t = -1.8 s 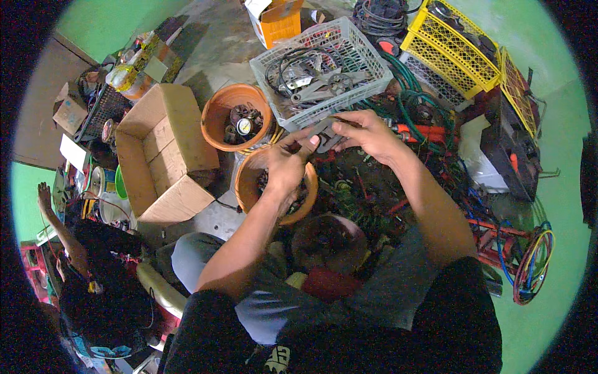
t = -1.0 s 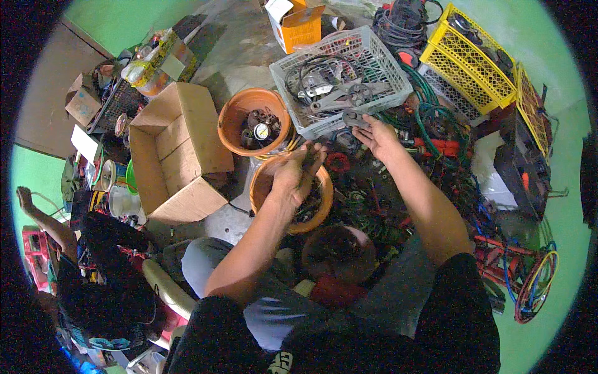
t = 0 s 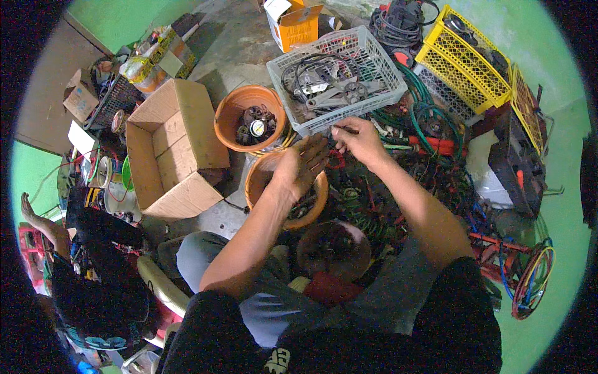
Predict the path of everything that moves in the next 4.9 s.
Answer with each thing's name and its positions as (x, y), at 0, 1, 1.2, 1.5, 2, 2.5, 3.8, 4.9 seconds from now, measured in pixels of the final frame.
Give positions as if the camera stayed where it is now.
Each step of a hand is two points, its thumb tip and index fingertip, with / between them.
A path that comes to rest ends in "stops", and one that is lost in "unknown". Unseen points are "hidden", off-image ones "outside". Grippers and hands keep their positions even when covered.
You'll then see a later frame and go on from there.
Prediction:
black electrical part with red wires: hidden hidden hidden hidden (357, 234) (384, 185) (360, 182) (327, 89)
left hand: (306, 139)/(322, 136) (305, 149)/(321, 149) (325, 163)/(339, 165) (340, 244)/(343, 229) (342, 247)/(344, 226) (377, 213)/(370, 184) (347, 178)/(345, 169) (305, 146)/(303, 149)
right hand: (334, 132)/(334, 131) (343, 208)/(339, 205) (343, 241)/(338, 230) (343, 242)/(338, 228) (359, 239)/(354, 225) (418, 192)/(413, 182) (378, 191)/(373, 178) (341, 86)/(343, 83)

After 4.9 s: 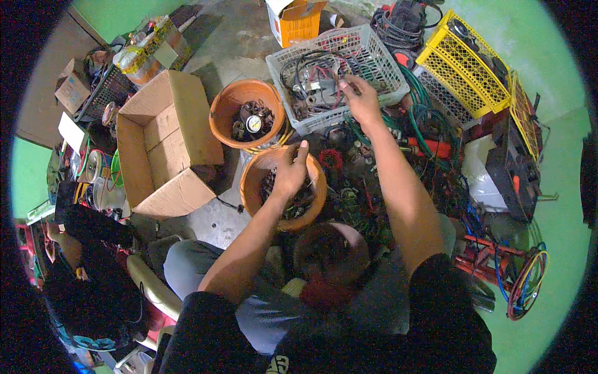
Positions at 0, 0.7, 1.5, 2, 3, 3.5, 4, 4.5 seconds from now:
black electrical part with red wires: (327, 86) (328, 72) (328, 72) (328, 72) (328, 72) hidden hidden hidden
black rubber gasket loop: hidden hidden (322, 243) (339, 213) (357, 115) (324, 79) stops
left hand: (304, 143)/(301, 147) (329, 237)/(325, 227) (312, 240)/(311, 234) (331, 218)/(325, 218) (330, 106)/(328, 104) (314, 119)/(301, 109) (341, 131)/(336, 109) (383, 158)/(383, 135)
right hand: (343, 83)/(345, 81) (336, 235)/(336, 229) (321, 254)/(324, 245) (352, 218)/(354, 212) (401, 127)/(402, 124) (348, 96)/(350, 91) (426, 100)/(419, 91) (492, 187)/(488, 182)

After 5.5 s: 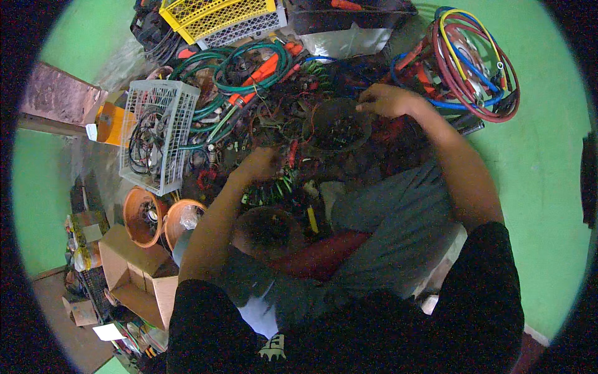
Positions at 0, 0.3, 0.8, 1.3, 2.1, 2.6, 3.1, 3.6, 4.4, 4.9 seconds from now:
long thin black cable: hidden hidden hidden (346, 171) (378, 105) (251, 113) (216, 125) (238, 77) (248, 171) (236, 237)
left hand: (283, 165)/(279, 161) (259, 133)/(255, 133) (269, 160)/(263, 154) (285, 174)/(278, 154) (328, 171)/(316, 126) (209, 144)/(205, 128) (148, 194)/(147, 185) (144, 202)/(146, 198) (142, 226)/(147, 214) (179, 252)/(174, 239)
right hand: (360, 111)/(361, 106) (354, 156)/(355, 150) (352, 171)/(351, 164) (344, 183)/(348, 180) (407, 26)/(364, 52) unknown

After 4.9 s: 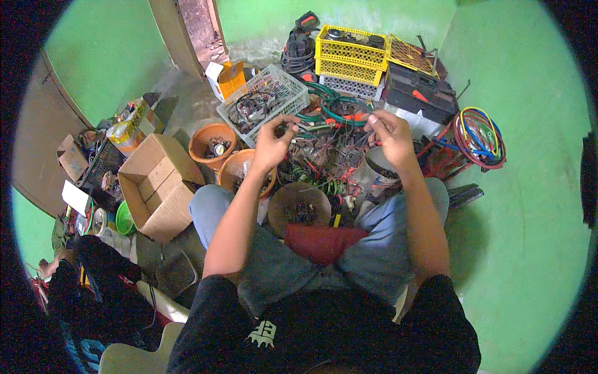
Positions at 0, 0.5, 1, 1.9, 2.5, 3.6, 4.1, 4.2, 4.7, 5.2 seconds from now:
long thin black cable: (341, 131) (370, 133) (376, 128) (347, 123) (317, 130) (319, 129) (325, 126) (326, 125) (321, 130) (317, 132)
left hand: (296, 126)/(297, 122) (240, 121)/(244, 115) (278, 123)/(274, 110) (289, 109)/(288, 102) (304, 110)/(312, 113) (314, 112)/(316, 114) (321, 126)/(318, 124) (320, 124)/(319, 123) (314, 117)/(321, 116) (312, 116)/(320, 120)
right hand: (370, 118)/(363, 120) (394, 113)/(392, 111) (396, 100)/(388, 101) (371, 107)/(366, 114) (344, 108)/(340, 110) (328, 130)/(328, 130) (333, 117)/(330, 117) (337, 114)/(334, 113) (331, 120)/(332, 119) (321, 130)/(324, 132)

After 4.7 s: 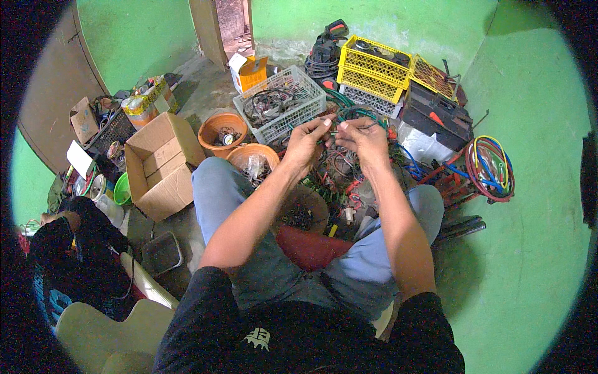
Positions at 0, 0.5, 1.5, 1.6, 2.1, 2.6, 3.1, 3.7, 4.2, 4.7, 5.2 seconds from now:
long thin black cable: (333, 134) (327, 135) (340, 130) (342, 130) (339, 129) (338, 128) (328, 131) (322, 131) (320, 129) (329, 129) (325, 128)
left hand: (327, 119)/(335, 120) (325, 118)/(333, 124) (338, 129)/(337, 133) (339, 133)/(338, 134) (338, 130)/(340, 132) (334, 121)/(337, 130) (321, 119)/(323, 127) (314, 119)/(309, 127) (314, 119)/(306, 125) (320, 116)/(320, 121) (316, 113)/(317, 118)
right hand: (344, 125)/(345, 125) (332, 134)/(334, 136) (347, 122)/(347, 122) (348, 121)/(349, 122) (346, 122)/(347, 123) (348, 121)/(351, 122) (354, 114)/(340, 124) (339, 145)/(339, 141) (334, 147)/(330, 142) (342, 131)/(345, 128) (338, 137)/(339, 131)

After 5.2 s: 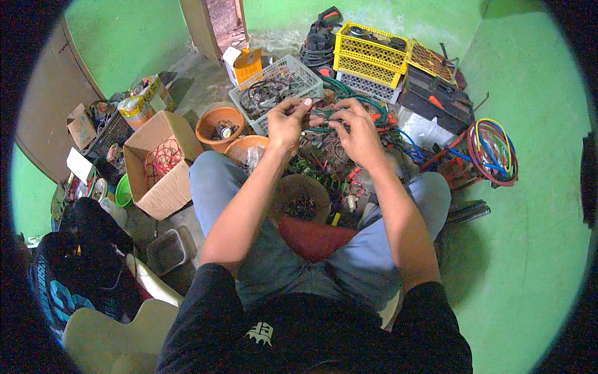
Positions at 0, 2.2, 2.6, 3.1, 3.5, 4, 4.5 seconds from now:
long thin black cable: (320, 115) (334, 126) (337, 125) (338, 125) (335, 122) (347, 109) (316, 122)
left hand: (309, 100)/(311, 106) (329, 125)/(329, 119) (330, 126)/(333, 118) (334, 128)/(334, 122) (324, 118)/(325, 116) (307, 106)/(305, 107) (311, 108)/(306, 121)
right hand: (334, 123)/(334, 117) (337, 123)/(344, 121) (340, 120)/(343, 122) (343, 121)/(338, 128) (351, 110)/(343, 117) (386, 103)/(388, 101) (324, 130)/(332, 118)

